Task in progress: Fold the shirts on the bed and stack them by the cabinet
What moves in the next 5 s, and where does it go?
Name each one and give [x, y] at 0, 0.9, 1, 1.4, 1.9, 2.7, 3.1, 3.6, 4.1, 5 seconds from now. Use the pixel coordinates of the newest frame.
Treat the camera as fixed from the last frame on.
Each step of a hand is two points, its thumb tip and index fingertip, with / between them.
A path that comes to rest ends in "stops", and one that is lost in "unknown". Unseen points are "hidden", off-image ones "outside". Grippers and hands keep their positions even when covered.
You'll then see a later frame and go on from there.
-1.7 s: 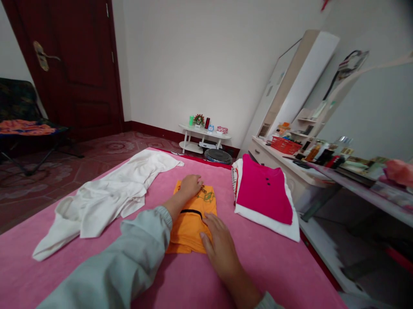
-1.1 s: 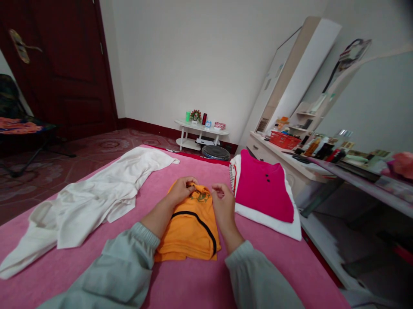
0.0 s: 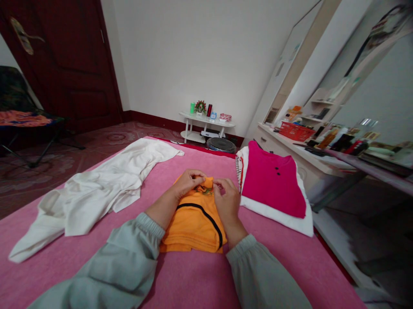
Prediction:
left hand: [206, 181]/[207, 181] [206, 183]/[209, 184] [206, 184]/[209, 184] [207, 180]/[208, 182] [209, 179]/[210, 180] [210, 178]/[208, 179] [212, 181]/[210, 181] [212, 181]/[210, 181] [212, 181]/[211, 181] [206, 170]/[204, 174]

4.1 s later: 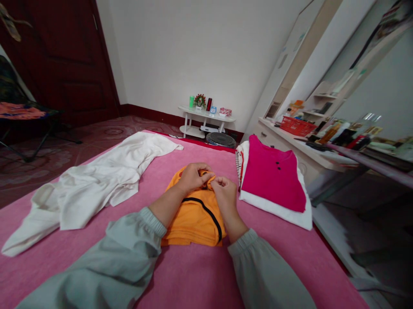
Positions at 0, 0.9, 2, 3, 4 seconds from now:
orange shirt with black collar: [194, 210] [195, 208] [190, 204] [192, 207] [191, 252]
left hand: [212, 175]/[211, 175] [205, 164]/[204, 169] [195, 190]/[191, 175] [169, 222]/[176, 220] [170, 215]/[177, 193]
right hand: [213, 181]/[212, 185] [219, 176]/[218, 179] [196, 193]/[203, 178] [198, 251]/[198, 224] [226, 243]/[221, 243]

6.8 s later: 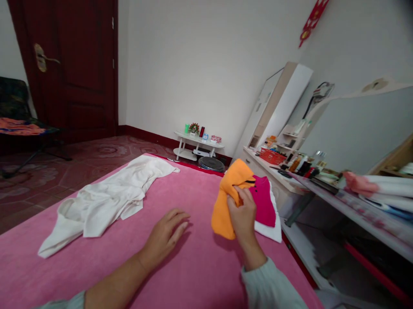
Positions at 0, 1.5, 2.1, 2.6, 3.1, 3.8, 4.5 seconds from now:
orange shirt with black collar: [231, 196] [252, 189] [256, 189] [252, 191] [251, 189] [254, 189] [255, 187]
left hand: [186, 223]/[192, 219] [191, 225]/[194, 227] [189, 226]/[192, 230] stops
right hand: [232, 195]/[231, 186] [245, 185]/[250, 185] [239, 192]/[240, 196] [265, 186]/[268, 182] [261, 180]/[267, 175] [257, 207]/[255, 205] [232, 178]/[240, 172]

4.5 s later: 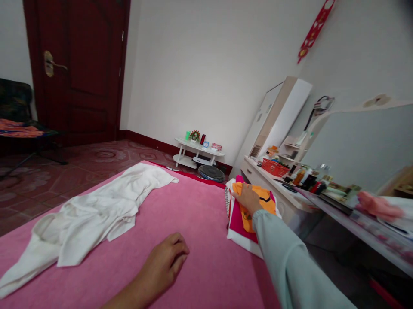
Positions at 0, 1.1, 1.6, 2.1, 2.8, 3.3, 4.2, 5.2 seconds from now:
white shirt: [97, 215] [97, 215] [97, 215] [97, 215] [97, 215] [97, 215] [97, 215] [107, 207]
left hand: [184, 254]/[189, 259] [185, 254]/[189, 257] [185, 255]/[189, 259] [183, 262]/[189, 262] [181, 258]/[187, 259] [180, 257]/[185, 259] [183, 257]/[185, 259] [119, 227]/[106, 213]
right hand: [234, 192]/[243, 185] [243, 215]/[243, 205] [206, 270]/[208, 242] [196, 269]/[201, 248] [198, 271]/[199, 253] [198, 271]/[199, 252] [198, 271]/[199, 253] [199, 267]/[199, 251]

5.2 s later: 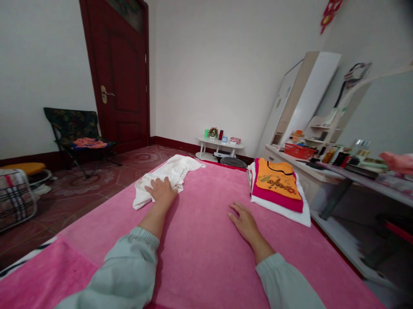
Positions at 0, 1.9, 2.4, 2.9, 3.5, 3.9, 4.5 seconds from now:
white shirt: [167, 177] [225, 206] [230, 224] [212, 197] [221, 211] [226, 204] [231, 212]
left hand: [177, 187]/[167, 180] [224, 228]/[225, 226] [228, 213]/[227, 191] [203, 178]/[202, 177] [209, 181]/[210, 180] [194, 176]/[190, 173] [153, 155]/[149, 149]

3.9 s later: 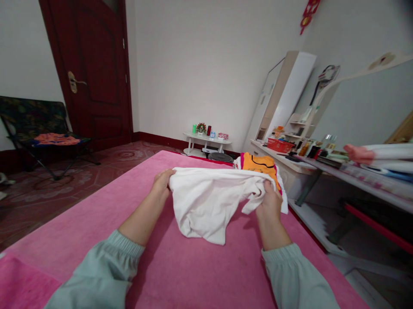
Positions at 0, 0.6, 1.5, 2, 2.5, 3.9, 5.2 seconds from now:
white shirt: [211, 199] [215, 206] [210, 215] [198, 219] [202, 220] [206, 210] [201, 181]
left hand: [178, 172]/[174, 169] [128, 151]/[123, 144] [185, 174]/[181, 172] [175, 170]/[175, 174] [185, 217]/[190, 206] [182, 185]/[190, 185] [189, 211]/[192, 196]
right hand: [264, 180]/[267, 177] [320, 187]/[316, 178] [250, 188]/[251, 188] [228, 208]/[222, 198] [237, 209]/[236, 201] [249, 202]/[246, 202] [228, 209]/[226, 202]

